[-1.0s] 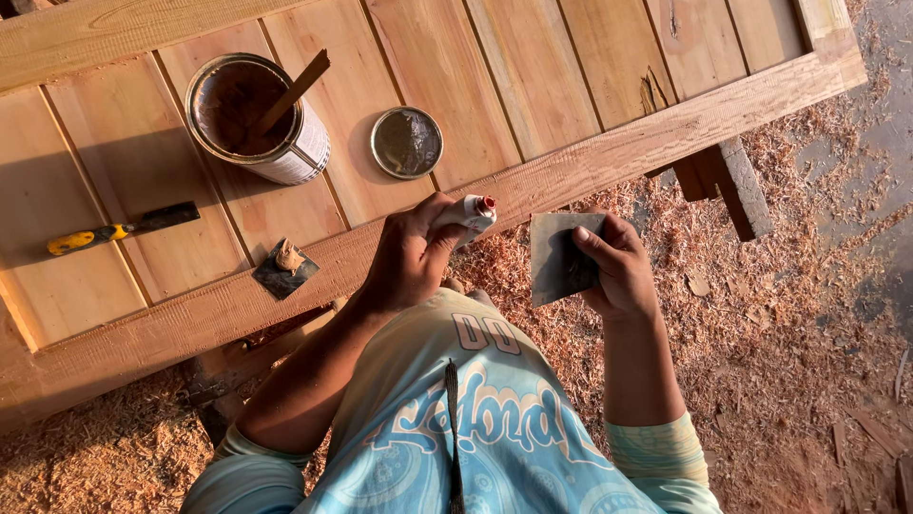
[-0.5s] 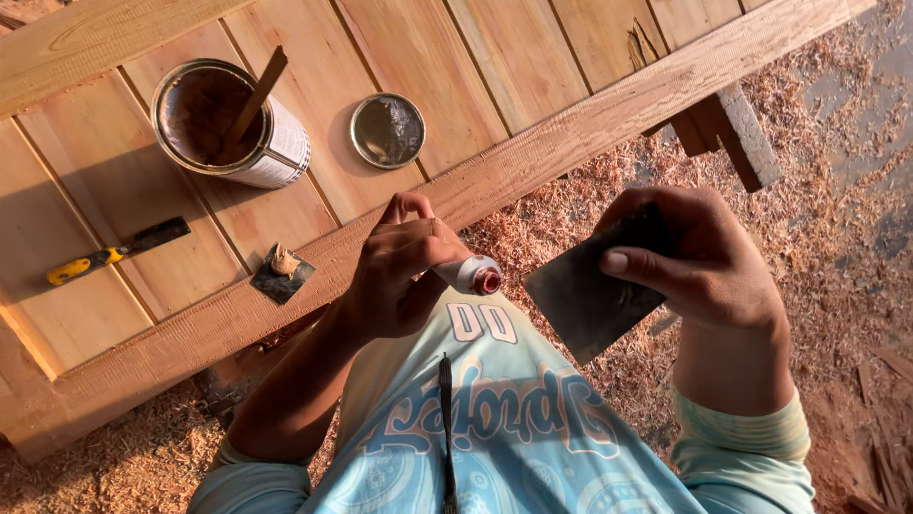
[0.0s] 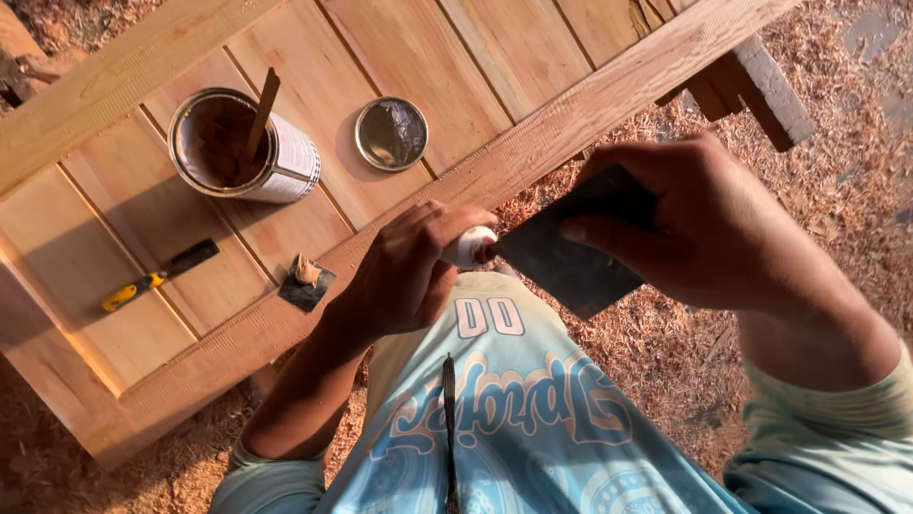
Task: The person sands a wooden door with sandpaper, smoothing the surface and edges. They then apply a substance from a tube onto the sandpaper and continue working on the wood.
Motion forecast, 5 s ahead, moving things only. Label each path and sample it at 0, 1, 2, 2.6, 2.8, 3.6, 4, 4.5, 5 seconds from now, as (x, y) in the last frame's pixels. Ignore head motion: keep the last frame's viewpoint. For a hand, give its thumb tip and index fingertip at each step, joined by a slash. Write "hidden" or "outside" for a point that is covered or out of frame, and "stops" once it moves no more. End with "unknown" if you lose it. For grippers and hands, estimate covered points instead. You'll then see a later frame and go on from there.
white tube with red nozzle: (469, 247) (483, 269) (467, 248) (405, 185) (397, 173) (395, 187) (373, 196) (390, 200) (393, 239)
flat dark square scraper sheet: (578, 247) (604, 271) (601, 238) (567, 185) (554, 195) (545, 184) (551, 182) (548, 185) (531, 231)
left hand: (462, 248)/(478, 213) (488, 266)/(482, 246) (472, 255)/(455, 255) (398, 179)/(383, 127) (368, 167)/(390, 149) (403, 206)/(396, 157) (381, 208)/(381, 182) (398, 207)/(400, 179) (390, 248)/(384, 241)
right hand: (574, 231)/(575, 214) (585, 276)/(603, 247) (559, 210)/(568, 191) (574, 143)/(569, 141) (558, 155)/(555, 154) (548, 148)/(540, 148) (556, 147)/(547, 141) (554, 148)/(547, 139) (536, 201)/(533, 182)

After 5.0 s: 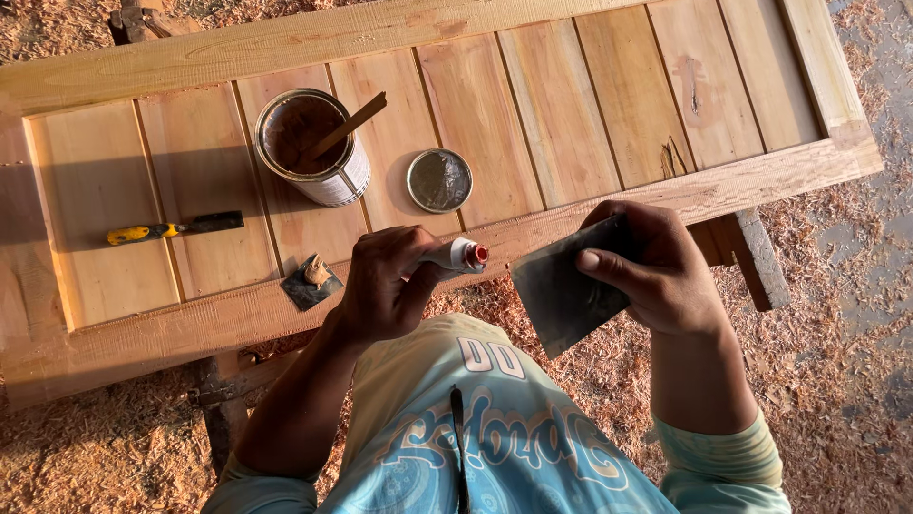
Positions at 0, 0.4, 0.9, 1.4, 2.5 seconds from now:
white tube with red nozzle: (451, 256) (456, 282) (447, 279) (438, 298) (342, 328)
flat dark square scraper sheet: (573, 286) (574, 293) (580, 285) (582, 306) (434, 242)
left hand: (445, 262)/(444, 255) (443, 288)/(443, 274) (453, 283)/(459, 261) (444, 300)/(438, 288) (350, 335)/(342, 304)
right hand: (586, 261)/(586, 247) (569, 271)/(567, 255) (573, 268)/(580, 248) (581, 302)/(591, 282) (412, 228)/(411, 211)

